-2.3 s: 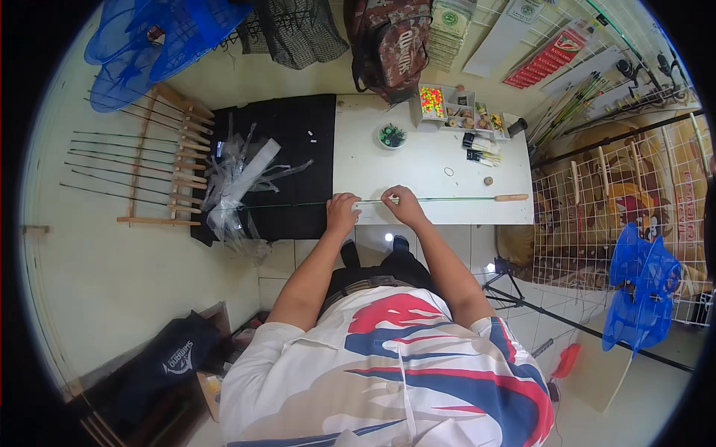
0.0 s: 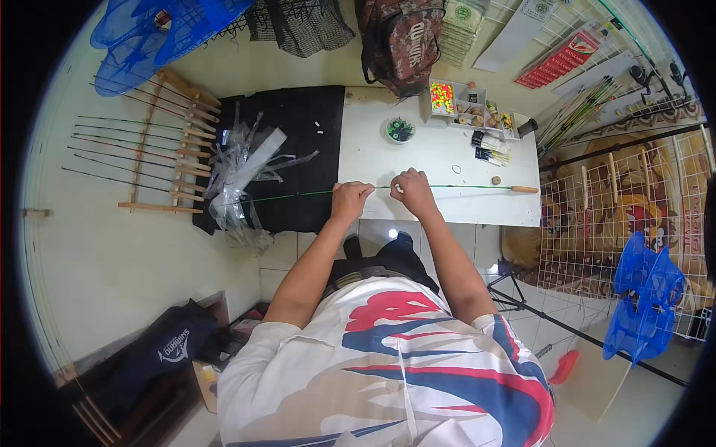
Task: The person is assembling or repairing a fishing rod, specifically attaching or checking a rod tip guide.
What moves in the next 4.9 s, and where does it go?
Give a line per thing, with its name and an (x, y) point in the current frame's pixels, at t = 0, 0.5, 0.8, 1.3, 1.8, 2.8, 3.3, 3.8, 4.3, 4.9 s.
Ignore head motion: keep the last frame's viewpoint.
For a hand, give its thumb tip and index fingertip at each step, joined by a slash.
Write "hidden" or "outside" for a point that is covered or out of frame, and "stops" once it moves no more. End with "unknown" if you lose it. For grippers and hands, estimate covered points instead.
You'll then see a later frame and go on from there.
left hand: (372, 191)/(371, 191) (372, 190)/(372, 189) (372, 191)/(373, 189) (372, 193)/(371, 190) (371, 193)/(371, 191) (373, 189)/(373, 189) (374, 190)/(374, 188) (383, 189)/(382, 184) (370, 184)/(367, 185) (351, 189)/(351, 189)

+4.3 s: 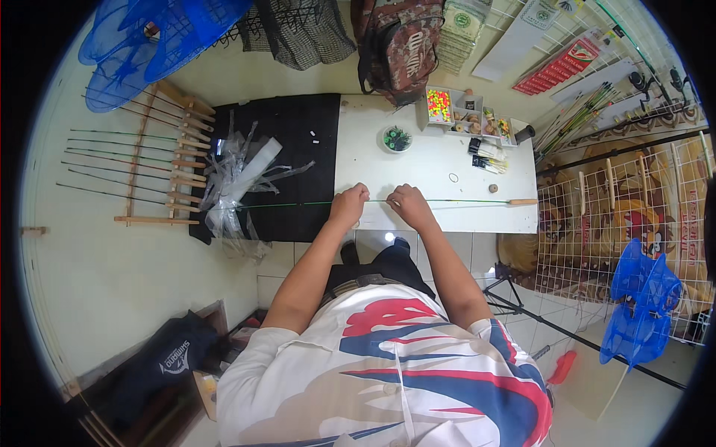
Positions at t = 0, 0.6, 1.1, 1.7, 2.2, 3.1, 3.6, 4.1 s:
green fishing rod with wooden handle: (380, 200) (382, 202) (394, 203) (416, 202) (441, 205) (451, 204) (462, 206) (468, 207)
left hand: (366, 195)/(364, 195) (348, 199)/(347, 199) (357, 199)/(356, 200) (378, 199)/(379, 198) (407, 199)/(406, 199) (418, 198)/(417, 198) (419, 200)/(417, 199) (395, 205)/(394, 205)
right hand: (390, 204)/(390, 202) (400, 204)/(400, 202) (458, 206)/(463, 206) (473, 198)/(472, 197) (495, 202)/(493, 201) (496, 204)/(496, 208) (442, 210)/(441, 203) (450, 209)/(448, 207)

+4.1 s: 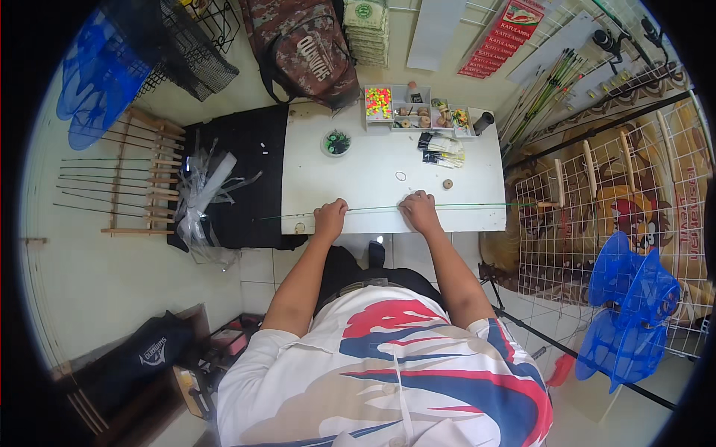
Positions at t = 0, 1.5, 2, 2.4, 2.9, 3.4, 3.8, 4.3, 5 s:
right hand: (404, 209)/(402, 207) (359, 206)/(360, 204) (366, 205)/(367, 204) (370, 204)/(372, 203) (369, 193)/(373, 192) (370, 190)/(371, 187) (371, 193)/(373, 190) (370, 195)/(371, 191) (366, 197)/(366, 194)

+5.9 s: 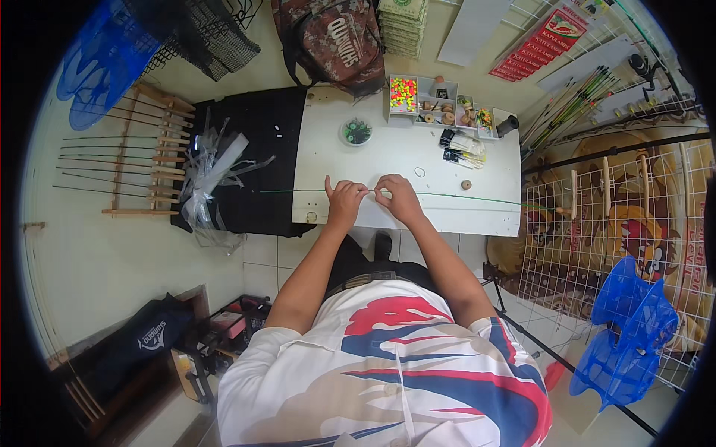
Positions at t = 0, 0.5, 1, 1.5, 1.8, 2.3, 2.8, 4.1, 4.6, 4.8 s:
green fishing rod with wooden handle: (436, 194) (438, 195) (441, 197) (445, 204) (448, 204) (460, 206) (473, 206) (470, 206) (467, 206) (465, 205)
left hand: (366, 194)/(364, 191) (368, 194)/(367, 192) (365, 191)/(365, 191) (351, 193)/(349, 193) (336, 199)/(333, 199) (320, 198)/(317, 198) (313, 199)/(312, 200) (309, 209)/(313, 201) (311, 203)/(311, 192) (318, 207)/(313, 195)
right hand: (377, 196)/(379, 191) (378, 196)/(378, 192) (380, 196)/(381, 193) (379, 202)/(379, 200) (382, 205)/(382, 203) (388, 206)/(388, 204) (353, 202)/(351, 195) (324, 204)/(329, 202) (322, 190)/(325, 191) (320, 187)/(324, 187)

